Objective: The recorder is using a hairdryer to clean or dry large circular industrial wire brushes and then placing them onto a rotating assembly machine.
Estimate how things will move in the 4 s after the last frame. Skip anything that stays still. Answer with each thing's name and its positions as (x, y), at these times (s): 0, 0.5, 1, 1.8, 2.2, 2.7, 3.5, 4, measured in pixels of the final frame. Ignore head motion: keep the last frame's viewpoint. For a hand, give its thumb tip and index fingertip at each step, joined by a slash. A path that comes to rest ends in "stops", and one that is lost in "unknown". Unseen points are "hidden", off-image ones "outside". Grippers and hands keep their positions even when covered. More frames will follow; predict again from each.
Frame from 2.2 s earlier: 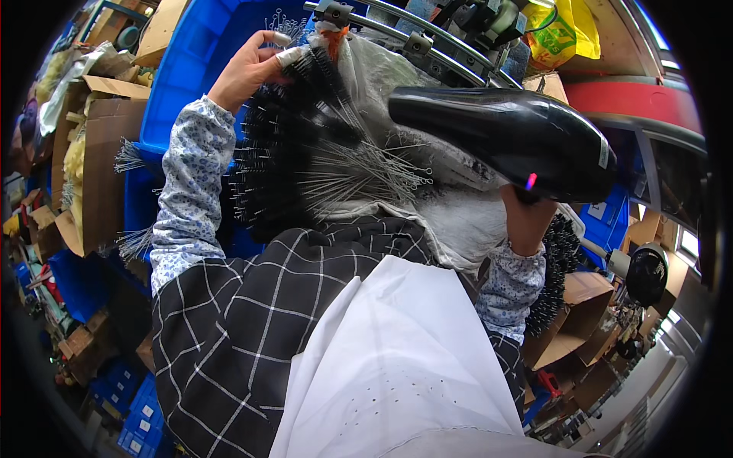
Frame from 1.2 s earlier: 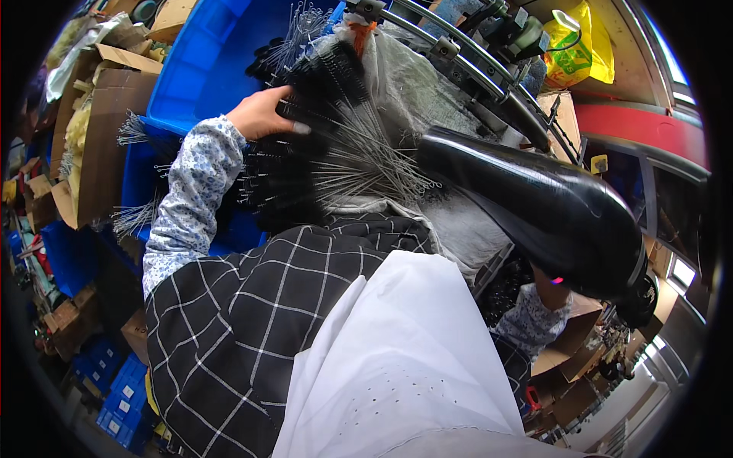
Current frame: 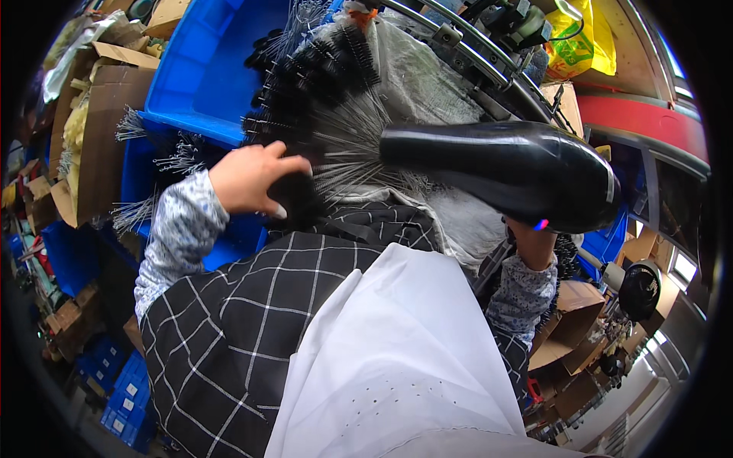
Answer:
black hairdryer: (518, 169) (504, 155) (527, 146) (534, 221) (521, 220) (504, 207) (517, 219) (515, 205)
large pile of black wire brushes: (321, 126) (315, 130) (328, 131) (349, 131) (341, 122) (329, 129) (321, 135) (325, 128)
left hand: (275, 212)/(304, 169) (271, 139)/(260, 109) (288, 135)/(293, 111) (271, 124)/(259, 98) (299, 173)/(298, 125) (286, 153)/(317, 128) (316, 208)/(335, 192) (326, 93)/(321, 72)
right hand: (502, 209)/(508, 195) (489, 201)/(495, 182) (511, 182)/(526, 170) (532, 219)/(557, 197) (525, 227)/(549, 204) (501, 237)/(525, 218) (498, 245)/(522, 227) (502, 230)/(527, 212)

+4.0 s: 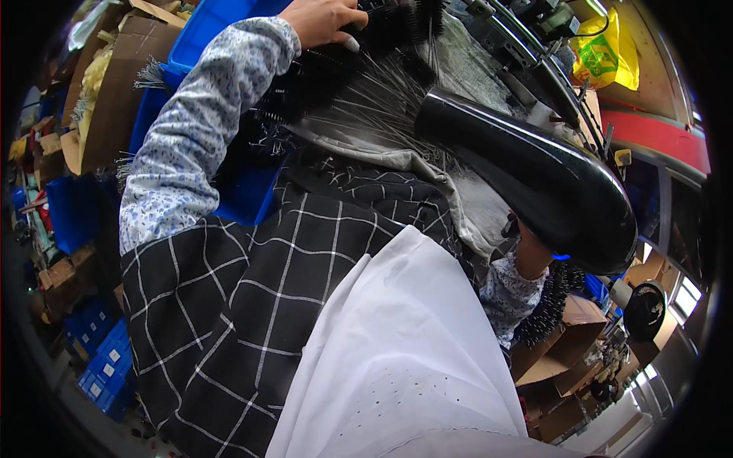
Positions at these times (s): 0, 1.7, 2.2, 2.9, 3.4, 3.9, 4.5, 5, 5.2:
black hairdryer: (541, 179) (526, 152) (524, 160) (589, 192) (618, 194) (584, 156) (588, 188) (576, 189) (579, 213)
large pile of black wire brushes: (349, 80) (341, 77) (353, 72) (394, 66) (377, 106) (369, 82) (381, 83) (360, 75) (354, 73)
left hand: (355, 44)/(352, 25) (429, 110)/(384, 67) (397, 136)/(361, 89) (430, 143)/(414, 91) (376, 210)/(398, 165) (350, 133)/(349, 115) (441, 164)/(460, 146) (482, 171)/(490, 166) (478, 159)/(483, 154)
right hand: (526, 205)/(553, 187) (519, 200)/(540, 180) (518, 204)/(541, 186) (559, 224)/(583, 212) (590, 225)/(610, 215) (552, 200)/(583, 184) (546, 218)/(562, 209) (548, 218)/(553, 214) (552, 233)/(560, 229)

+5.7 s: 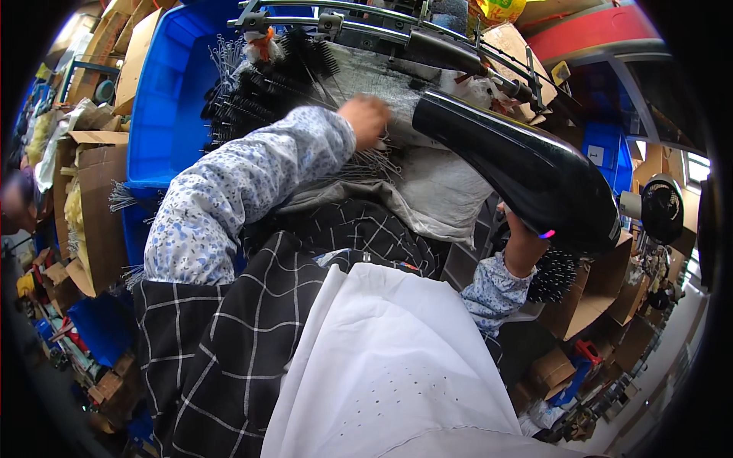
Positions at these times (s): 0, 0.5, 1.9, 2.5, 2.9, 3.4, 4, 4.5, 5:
black hairdryer: (529, 169) (520, 164) (577, 169) (563, 143) (558, 151) (557, 148) (557, 163) (558, 151) (522, 141)
large pile of black wire brushes: (286, 109) (280, 155) (267, 154) stops
bundle of black wire brushes: (187, 273) (187, 273) (187, 273) (160, 272) (167, 272) (171, 275) (185, 293) (63, 342) (98, 289)
left hand: (383, 144)/(387, 119) (311, 128)/(292, 127) (201, 261)/(193, 256) (195, 292)/(191, 289) (200, 299)/(195, 294) (207, 307)/(203, 302) (224, 327)/(223, 320) (145, 317)/(148, 308) (209, 298)/(214, 291)
right hand: (510, 206)/(512, 198) (503, 200)/(512, 189) (547, 193)/(545, 194) (537, 175)/(542, 175) (535, 179)/(534, 189) (522, 189)/(533, 181) (514, 196)/(527, 191) (541, 180)/(537, 180) (504, 189)/(500, 184)

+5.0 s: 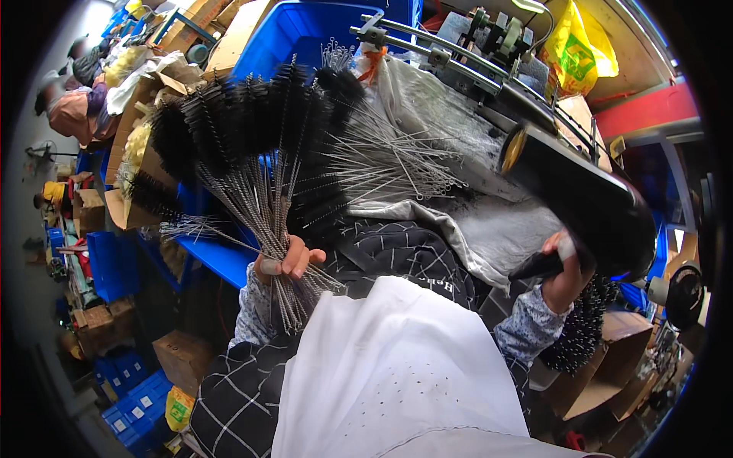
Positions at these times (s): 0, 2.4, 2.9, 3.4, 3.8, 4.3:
black hairdryer: (584, 204) hidden hidden (581, 212) (583, 204) (570, 196)
bundle of black wire brushes: (246, 177) (227, 162) (248, 143) (266, 146) (278, 145) (261, 120)
left hand: (277, 270)/(284, 266) (198, 175)/(188, 163) (193, 142)/(165, 129) (200, 136)/(211, 124) (207, 136)/(227, 129) (169, 109)/(215, 85)

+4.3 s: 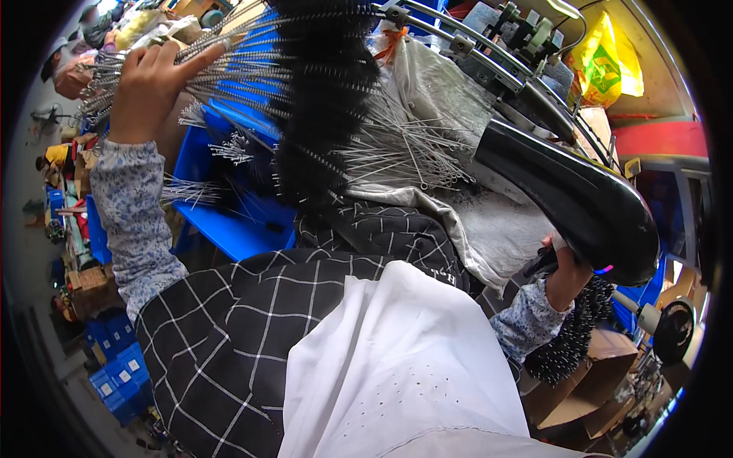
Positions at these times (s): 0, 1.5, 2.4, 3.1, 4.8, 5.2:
black hairdryer: (578, 200) (625, 225) (622, 218) (637, 231) (634, 230) (674, 269)
bundle of black wire brushes: (263, 80) (379, 102) (359, 82) (315, 55) (329, 30) outside
left hand: (168, 66)/(218, 42) (344, 197)/(363, 155) (309, 185)/(358, 163) (285, 159)/(323, 140) (254, 44)/(276, 12) (259, 39)/(240, 7)
right hand: (556, 240)/(562, 229) (584, 255)/(591, 243) (579, 251)/(579, 239) (592, 256)/(587, 243) (579, 252)/(580, 246) (639, 276)/(636, 271)

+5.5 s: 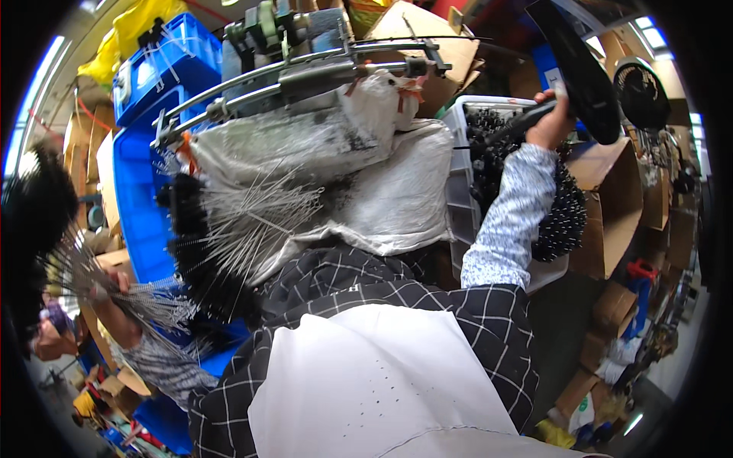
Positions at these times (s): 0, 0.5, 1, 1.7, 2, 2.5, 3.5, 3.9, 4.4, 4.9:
black hairdryer: (582, 78) (461, 37) (444, 32) stops
bundle of black wire brushes: (69, 246) (96, 223) (143, 165) (186, 175) (234, 158) (237, 212) (241, 221) stops
single black wire brush: hidden hidden hidden hidden hidden hidden (253, 181) (378, 80) (385, 43) (380, 40)
left hand: (93, 283)/(104, 272) (133, 237)/(136, 236) (190, 170)/(194, 174) (263, 199)/(250, 161) (258, 217)/(249, 189) (290, 267)/(290, 246) (165, 190)/(167, 170) (275, 202)/(278, 158) (247, 213)/(247, 174) (194, 233)/(191, 227)
right hand: (557, 85)/(554, 86) (449, 53)/(454, 54) (485, 64)/(488, 70) (284, 206)/(269, 162) (312, 197)/(296, 172) (311, 205)/(292, 178) (267, 199)/(257, 189) (413, 50)/(385, 36) (336, 39)/(331, 30) (329, 39)/(318, 31)

